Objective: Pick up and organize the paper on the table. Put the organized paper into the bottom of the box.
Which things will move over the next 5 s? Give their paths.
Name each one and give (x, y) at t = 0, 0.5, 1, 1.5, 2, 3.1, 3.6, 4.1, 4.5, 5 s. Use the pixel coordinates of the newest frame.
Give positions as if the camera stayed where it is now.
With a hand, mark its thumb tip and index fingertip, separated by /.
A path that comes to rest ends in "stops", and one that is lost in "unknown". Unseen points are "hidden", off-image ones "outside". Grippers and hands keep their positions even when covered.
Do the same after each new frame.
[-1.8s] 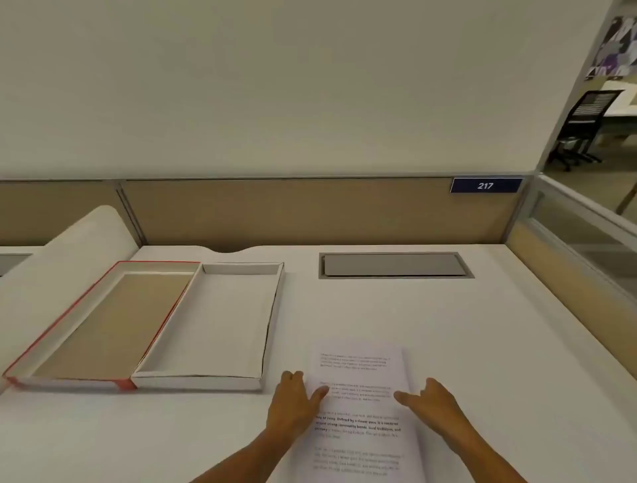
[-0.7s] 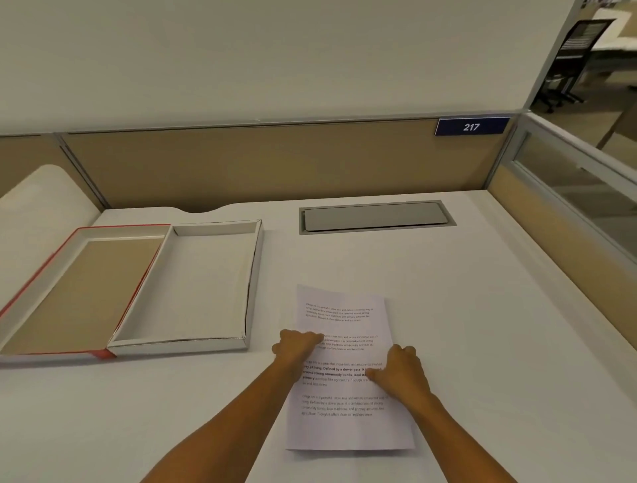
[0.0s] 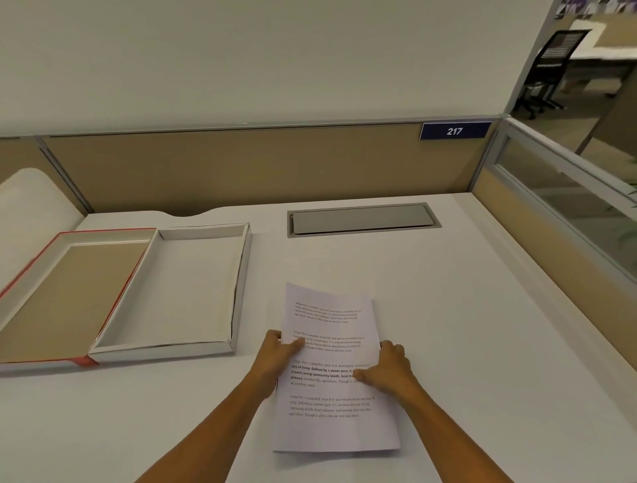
stack of printed paper: (333, 365) (346, 343) (341, 325) (338, 326) (340, 332) (338, 318) (334, 327) (309, 328) (246, 322) (183, 273)
left hand: (305, 339)/(293, 336) (310, 331)/(304, 313) (301, 343)/(287, 316) (294, 324)/(286, 300) (299, 342)/(292, 321) (289, 344)/(280, 318) (284, 349)/(283, 323) (266, 328)/(265, 317) (207, 313)/(211, 310) (151, 265)/(151, 266)
right hand: (350, 371)/(378, 348) (380, 322)/(379, 312) (367, 327)/(371, 313) (370, 324)/(373, 309) (372, 343)/(373, 327) (376, 337)/(377, 315) (376, 346)/(373, 320) (351, 322)/(347, 322) (282, 297)/(282, 301) (216, 255)/(216, 263)

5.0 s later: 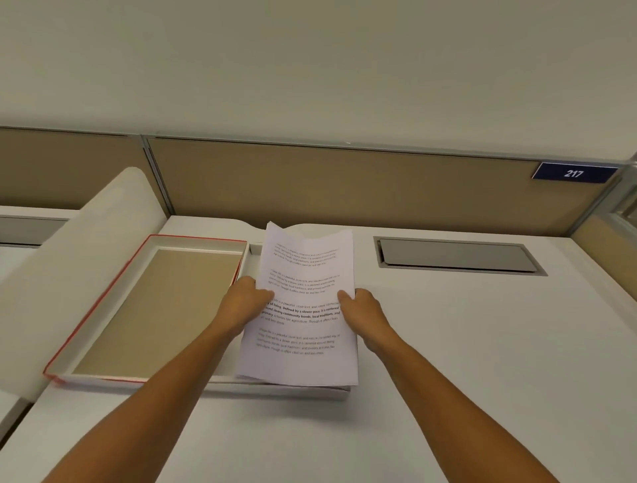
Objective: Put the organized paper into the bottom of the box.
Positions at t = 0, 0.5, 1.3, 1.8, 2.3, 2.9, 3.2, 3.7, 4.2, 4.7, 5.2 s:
stack of printed paper: (304, 307) (288, 307) stops
left hand: (270, 293)/(267, 293) (259, 296)/(258, 297) (261, 294)/(256, 302) (269, 301)/(251, 302) (268, 305)/(245, 291) (274, 360)/(259, 300) (265, 370)/(263, 308) (262, 363)/(264, 311) (263, 361)/(262, 311) (263, 368)/(262, 306) (215, 325)/(197, 305)
right hand: (342, 292)/(336, 299) (320, 298)/(318, 303) (311, 310)/(326, 305) (303, 312)/(339, 287) (306, 309)/(336, 278) (303, 283)/(314, 266) (291, 265)/(298, 256) (275, 268)/(289, 259) (272, 269)/(289, 257) (278, 268)/(290, 251) (253, 285)/(263, 261)

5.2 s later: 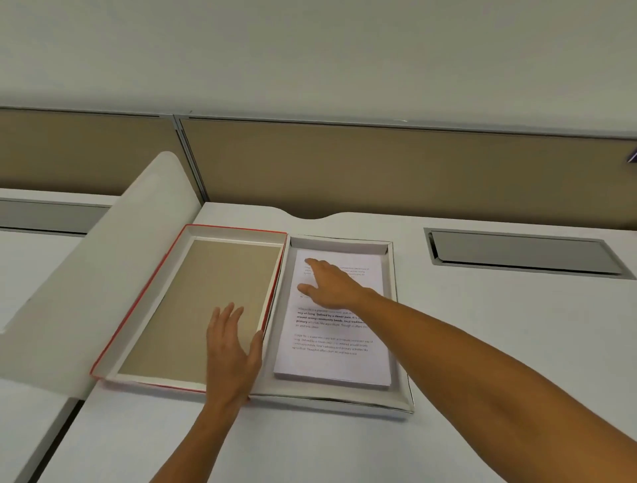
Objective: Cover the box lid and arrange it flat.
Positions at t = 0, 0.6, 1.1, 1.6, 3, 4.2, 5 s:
red-edged box lid: (200, 305) (200, 305) (202, 308) (192, 284) (317, 301) (331, 307) (331, 313)
left hand: (261, 332)/(242, 309) (180, 376)/(152, 409) (187, 373)/(162, 377) (205, 363)/(153, 354) (253, 338)/(255, 346) (272, 337)/(263, 326) (327, 307)/(309, 279)
right hand: (300, 286)/(308, 259) (263, 325)/(271, 291) (262, 320)/(273, 288) (242, 306)/(253, 275) (373, 308)/(383, 302) (388, 320)/(407, 315) (352, 316)/(368, 286)

